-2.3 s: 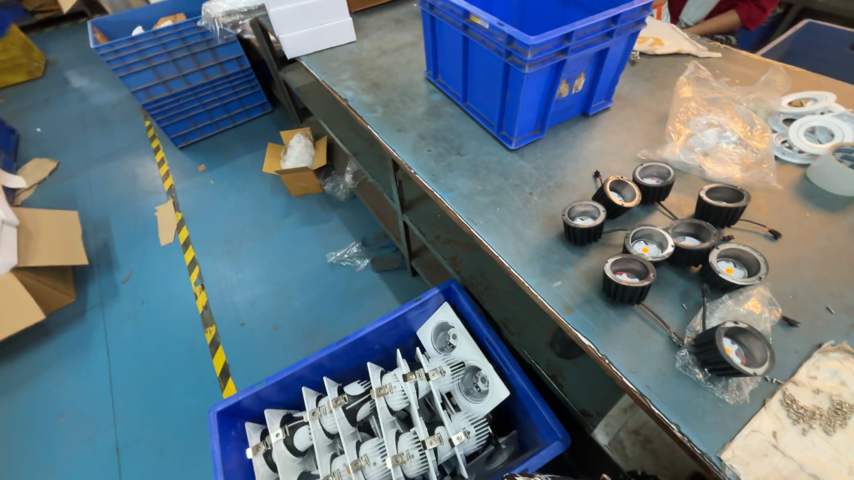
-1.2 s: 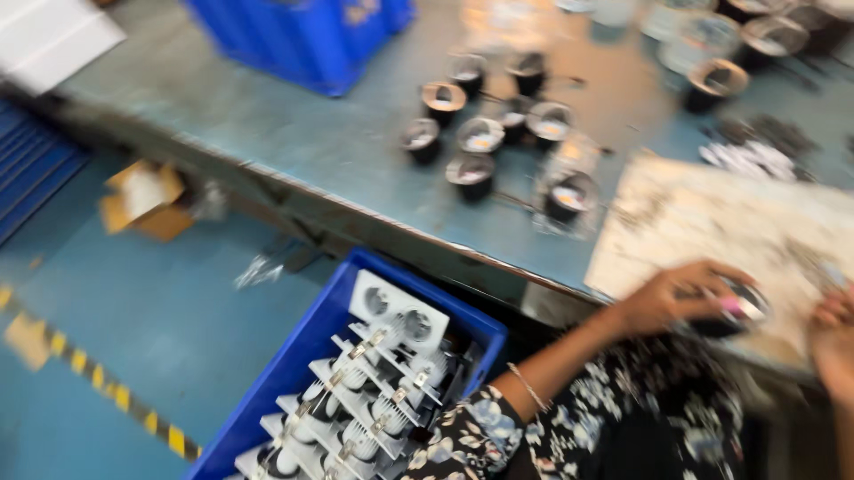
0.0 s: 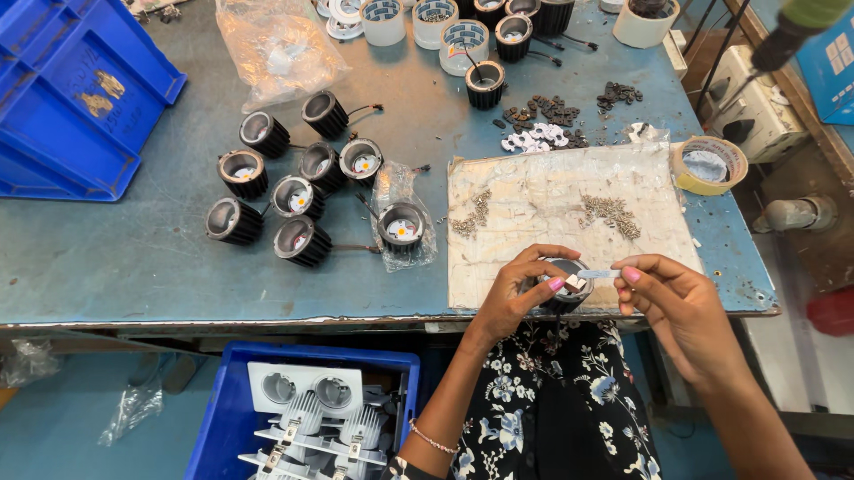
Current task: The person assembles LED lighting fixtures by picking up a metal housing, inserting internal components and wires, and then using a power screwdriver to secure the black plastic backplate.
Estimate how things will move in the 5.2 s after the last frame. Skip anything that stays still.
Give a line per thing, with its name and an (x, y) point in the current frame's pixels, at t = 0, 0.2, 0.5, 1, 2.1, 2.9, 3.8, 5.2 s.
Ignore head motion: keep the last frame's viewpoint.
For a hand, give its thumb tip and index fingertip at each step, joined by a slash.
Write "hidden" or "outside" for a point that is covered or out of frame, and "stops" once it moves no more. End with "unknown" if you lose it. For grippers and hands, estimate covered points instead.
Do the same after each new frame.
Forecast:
thin flat paste applicator: (599, 273) (593, 276) (597, 280) (588, 291) (587, 286) (592, 281) (583, 289) (592, 296)
right hand: (635, 274)/(618, 268) (630, 276)/(614, 272) (618, 292)/(615, 279) (620, 316)/(605, 298) (622, 301)/(611, 285) (617, 289)/(612, 274) (613, 306)/(606, 292) (612, 319)/(615, 304)

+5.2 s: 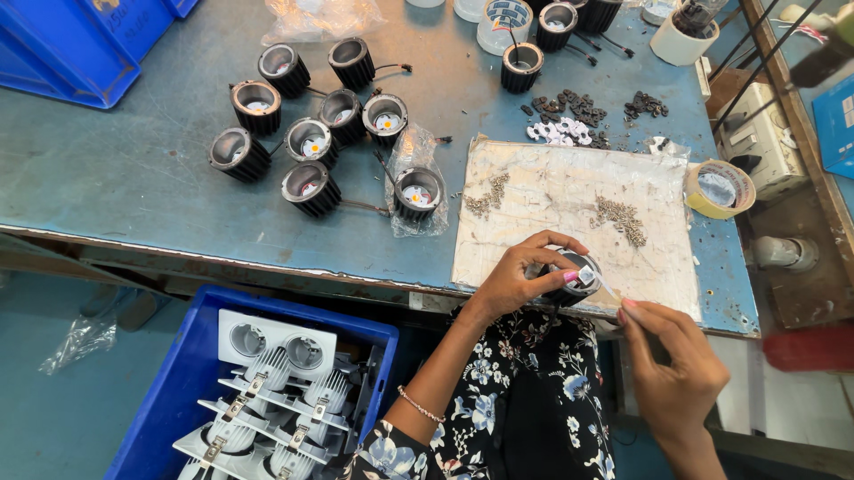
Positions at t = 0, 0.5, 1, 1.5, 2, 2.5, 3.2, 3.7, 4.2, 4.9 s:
right hand: (624, 314)/(631, 300) (603, 319)/(605, 301) (628, 305)/(629, 291) (634, 299)/(638, 286) (601, 333)/(603, 316) (627, 304)/(634, 291) (634, 311)/(637, 297) (617, 318)/(621, 303) (754, 248)/(746, 245) (625, 283)/(617, 273)

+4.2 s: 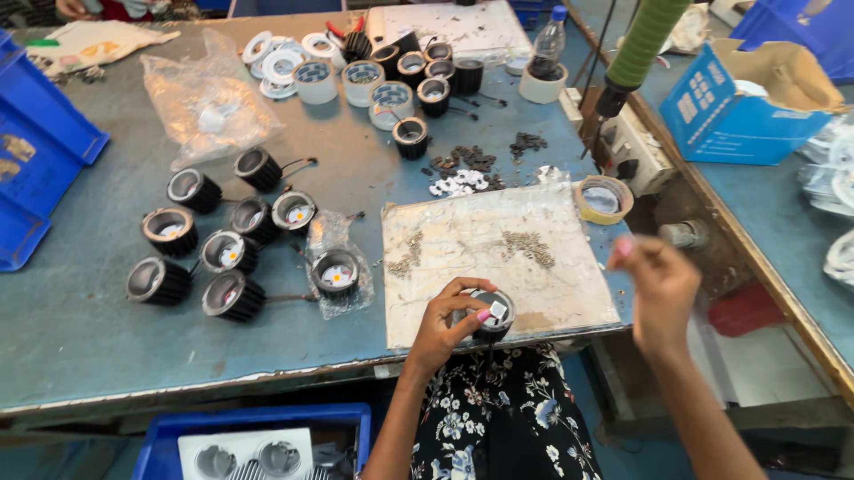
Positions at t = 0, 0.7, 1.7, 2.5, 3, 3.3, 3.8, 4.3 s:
black finned metal LED housing: (490, 315) (495, 312) (493, 323) (493, 321) (496, 323) (497, 322) (498, 323) (502, 328)
left hand: (487, 317)/(494, 315) (488, 314)/(495, 307) (511, 348)/(481, 317) (510, 350)/(487, 315) stops
right hand: (623, 250)/(619, 248) (535, 308)/(528, 299) (510, 327)/(509, 316) (509, 326)/(506, 312) (513, 338)/(507, 324) (528, 347)/(503, 318) (533, 349)/(500, 316) (537, 358)/(525, 345)

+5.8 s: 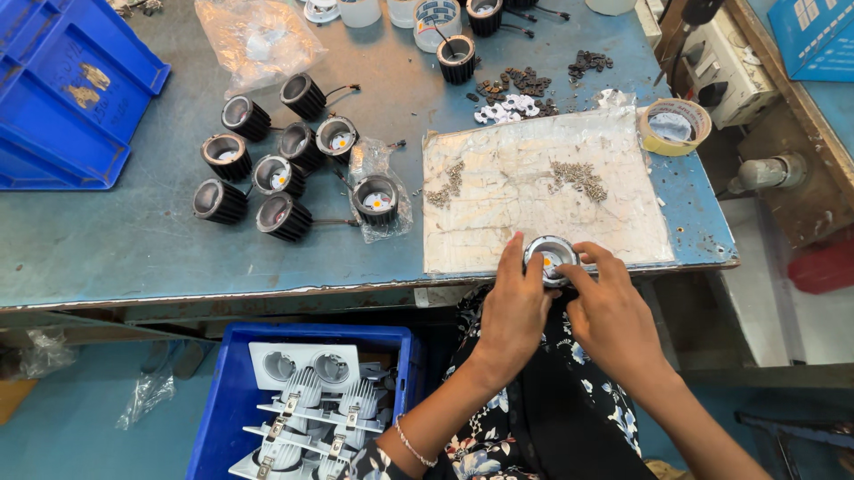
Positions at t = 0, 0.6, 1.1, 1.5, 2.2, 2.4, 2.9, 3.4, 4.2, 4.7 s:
small white plastic LED holder: hidden hidden hidden hidden hidden hidden (523, 97) (548, 263) (540, 266) (549, 266)
right hand: (578, 303)/(563, 270) (572, 305)/(563, 268) (570, 303)/(563, 267) (571, 303)/(563, 263) (539, 114)/(527, 95) (539, 115)/(529, 99) (523, 110)/(524, 92) (554, 280)/(543, 251) (560, 271)/(546, 255) (584, 222)/(583, 223)

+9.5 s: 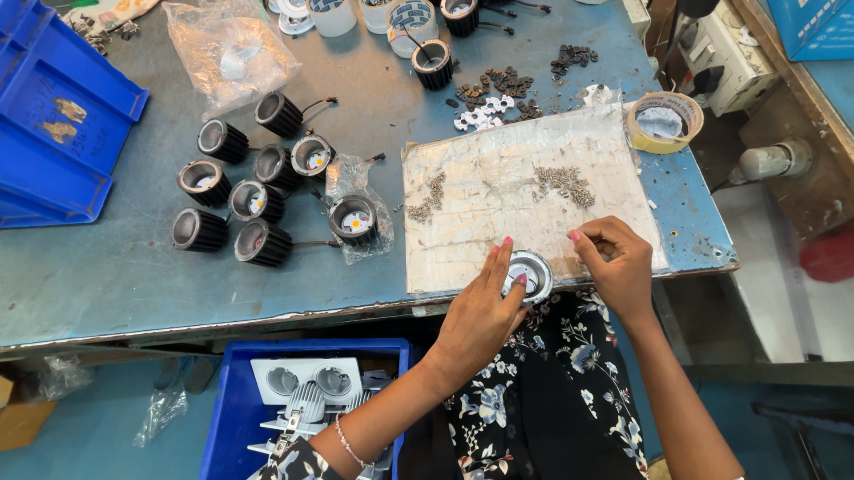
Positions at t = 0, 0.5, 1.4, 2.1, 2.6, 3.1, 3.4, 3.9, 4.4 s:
green electric screwdriver: (697, 8) (697, 8) (697, 8) (697, 8) (697, 8) (697, 8) (697, 8) outside outside
right hand: (575, 233)/(574, 236) (575, 235)/(574, 237) (541, 201)/(544, 194) (644, 96)/(640, 92) (663, 82)/(663, 80) (636, 72)/(634, 69) (627, 86)/(625, 85) (623, 98)/(619, 91) (641, 116)/(644, 111)

